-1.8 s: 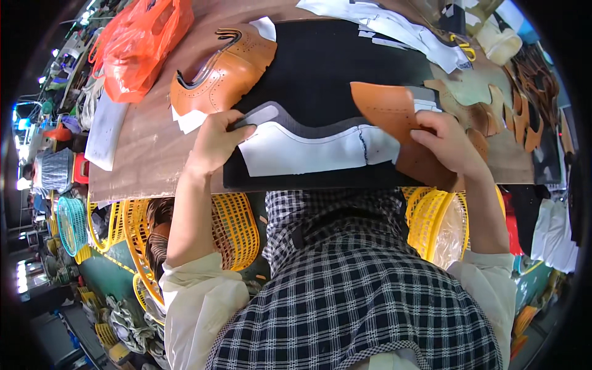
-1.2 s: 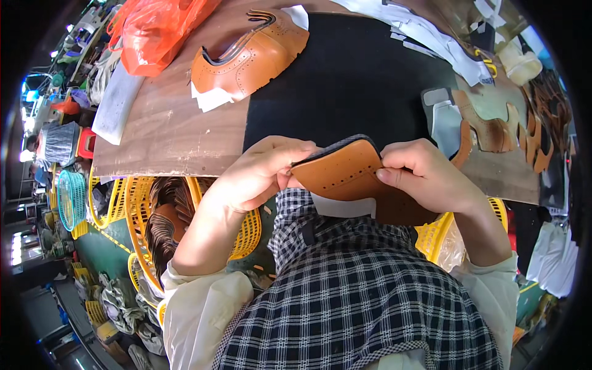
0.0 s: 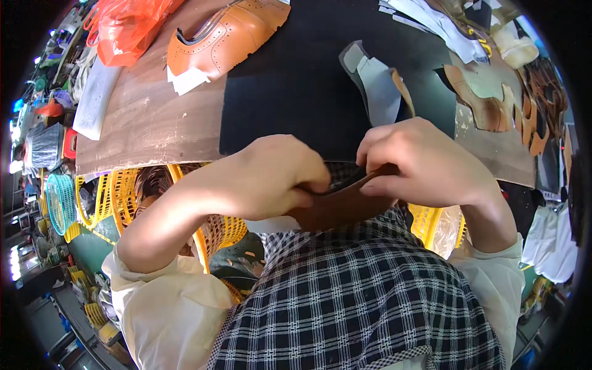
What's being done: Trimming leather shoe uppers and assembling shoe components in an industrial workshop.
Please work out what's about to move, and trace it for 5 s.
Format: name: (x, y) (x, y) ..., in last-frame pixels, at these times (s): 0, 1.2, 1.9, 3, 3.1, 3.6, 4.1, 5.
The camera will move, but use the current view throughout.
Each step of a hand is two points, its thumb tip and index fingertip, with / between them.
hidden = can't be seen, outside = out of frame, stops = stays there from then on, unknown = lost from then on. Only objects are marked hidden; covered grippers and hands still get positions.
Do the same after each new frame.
brown perforated leather shoe upper: (347, 205) (348, 177) (351, 177) (364, 176) (384, 168) (356, 122) (371, 129) (249, 20)
white and grey shoe lining: (377, 92) (339, 130) (330, 123) (401, 197) (424, 170) (370, 60) (372, 71) outside
stack of lined brown leather shoe uppers: (227, 42) (227, 42) (227, 42) (227, 42) (227, 42) (227, 42) (227, 42) (216, 52)
left hand: (308, 206)/(313, 192) (298, 217)/(302, 208) (337, 198)/(331, 194) (366, 188)/(360, 185) (359, 217)/(351, 212) (340, 108)/(346, 119) (371, 188)/(375, 162) (239, 33)/(225, 12)
right hand: (371, 184)/(383, 173) (360, 156)/(357, 141) (355, 142)/(353, 129) (396, 157)/(378, 146) (414, 118)/(398, 112) (400, 130)/(356, 116) (396, 172)/(369, 143) (495, 80)/(493, 74)

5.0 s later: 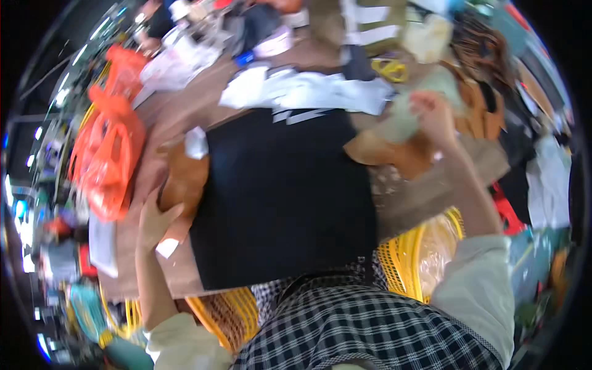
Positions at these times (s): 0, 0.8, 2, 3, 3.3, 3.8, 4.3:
stack of lined brown leather shoe uppers: (180, 199) (170, 195) (218, 212) (218, 202) (214, 202) (223, 202) (226, 202)
yellow-handled scissors: (387, 69) (463, 127) (254, 197) (255, 240) (262, 232) (265, 233) (272, 236)
left hand: (182, 204)/(167, 181) (160, 190)/(160, 170) (163, 264)/(172, 224) (154, 252)/(168, 210) (154, 258)/(170, 213) (155, 256)/(175, 212) (155, 254)/(175, 210)
right hand: (414, 105)/(410, 100) (452, 143)/(451, 127) (246, 229)/(251, 209) (286, 243)/(288, 219) (298, 233)/(301, 214) (310, 227)/(304, 206) (304, 240)/(309, 218)

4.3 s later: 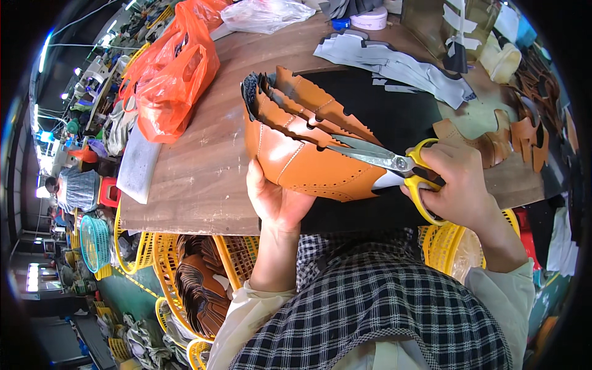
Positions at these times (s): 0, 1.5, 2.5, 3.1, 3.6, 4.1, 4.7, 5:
stack of lined brown leather shoe uppers: (308, 143) (254, 125) (254, 132) (266, 135) (265, 138) (273, 143) (269, 145) (271, 147)
yellow-handled scissors: (401, 164) (365, 151) (364, 161) (365, 164) (380, 148) (376, 148) (397, 152) (388, 153)
left hand: (237, 165)/(278, 123) (316, 187)/(304, 152) (321, 194)/(309, 161) (330, 198)/(319, 165) (336, 202)/(326, 175) (345, 210)/(337, 182) (337, 211)/(328, 183) (338, 217)/(330, 189)
right hand: (407, 186)/(421, 164) (366, 179)/(386, 153) (358, 197)/(382, 160) (349, 206)/(377, 170) (362, 199)/(391, 157) (366, 197)/(398, 155) (377, 212)/(411, 166) (380, 216)/(409, 172)

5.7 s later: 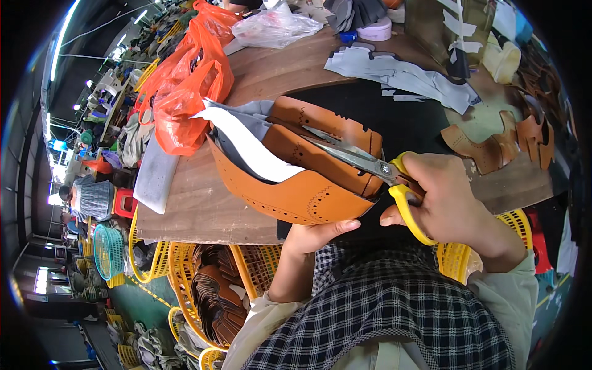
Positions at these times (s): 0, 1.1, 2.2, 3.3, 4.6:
stack of lined brown leather shoe uppers: (294, 162) (307, 157) (323, 161) stops
yellow-handled scissors: (386, 170) (426, 181) (405, 173) (408, 163) (423, 177)
left hand: (355, 222)/(348, 197) (251, 194)/(279, 149) (263, 191)/(298, 155) (262, 196)/(300, 155) (248, 187)/(286, 150)
right hand: (381, 224)/(409, 180) (424, 205)/(441, 183) (407, 202)/(433, 179) (414, 202)/(432, 170) (428, 201)/(444, 173)

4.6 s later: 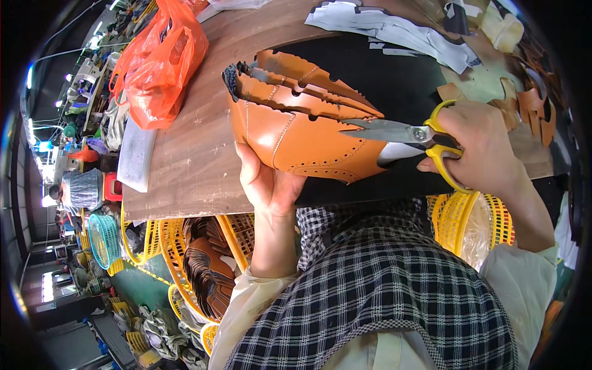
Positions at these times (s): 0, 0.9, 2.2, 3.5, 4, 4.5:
stack of lined brown leather shoe uppers: (298, 120) hidden hidden (246, 120) (183, 161) (148, 161)
yellow-handled scissors: (419, 135) (404, 143) (412, 130) (400, 112) (364, 118) (368, 115)
right hand: (425, 163)/(444, 131) (410, 187)/(433, 146) (414, 171)/(434, 130) (411, 134)/(414, 117) (375, 132)/(376, 115) (382, 129)/(379, 113)

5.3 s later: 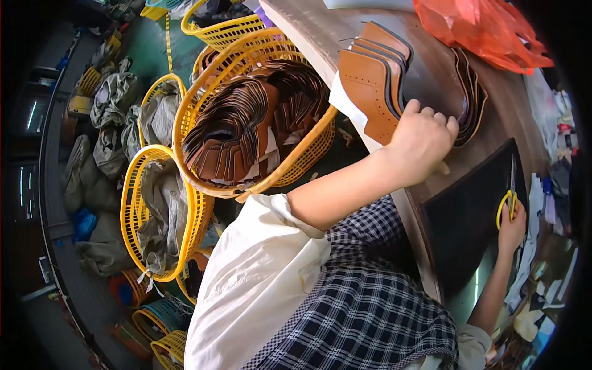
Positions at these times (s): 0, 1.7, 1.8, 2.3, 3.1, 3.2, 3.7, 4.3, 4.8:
stack of lined brown leather shoe uppers: (407, 97) (431, 99) stops
left hand: (442, 163)/(441, 131) (288, 90)/(273, 70) (360, 91)/(347, 59) (462, 165)/(476, 145) (463, 166)/(462, 145) (465, 169)/(465, 147) (473, 186)/(474, 165) (464, 188)/(467, 169) (452, 153)/(478, 128)
right hand: (508, 204)/(517, 199) (463, 170)/(473, 166) (458, 192)/(468, 189) (479, 319)/(482, 321) (468, 312)/(467, 317) (471, 312)/(468, 318) (411, 318)/(420, 315) (390, 300)/(391, 301) (393, 303)/(392, 303)

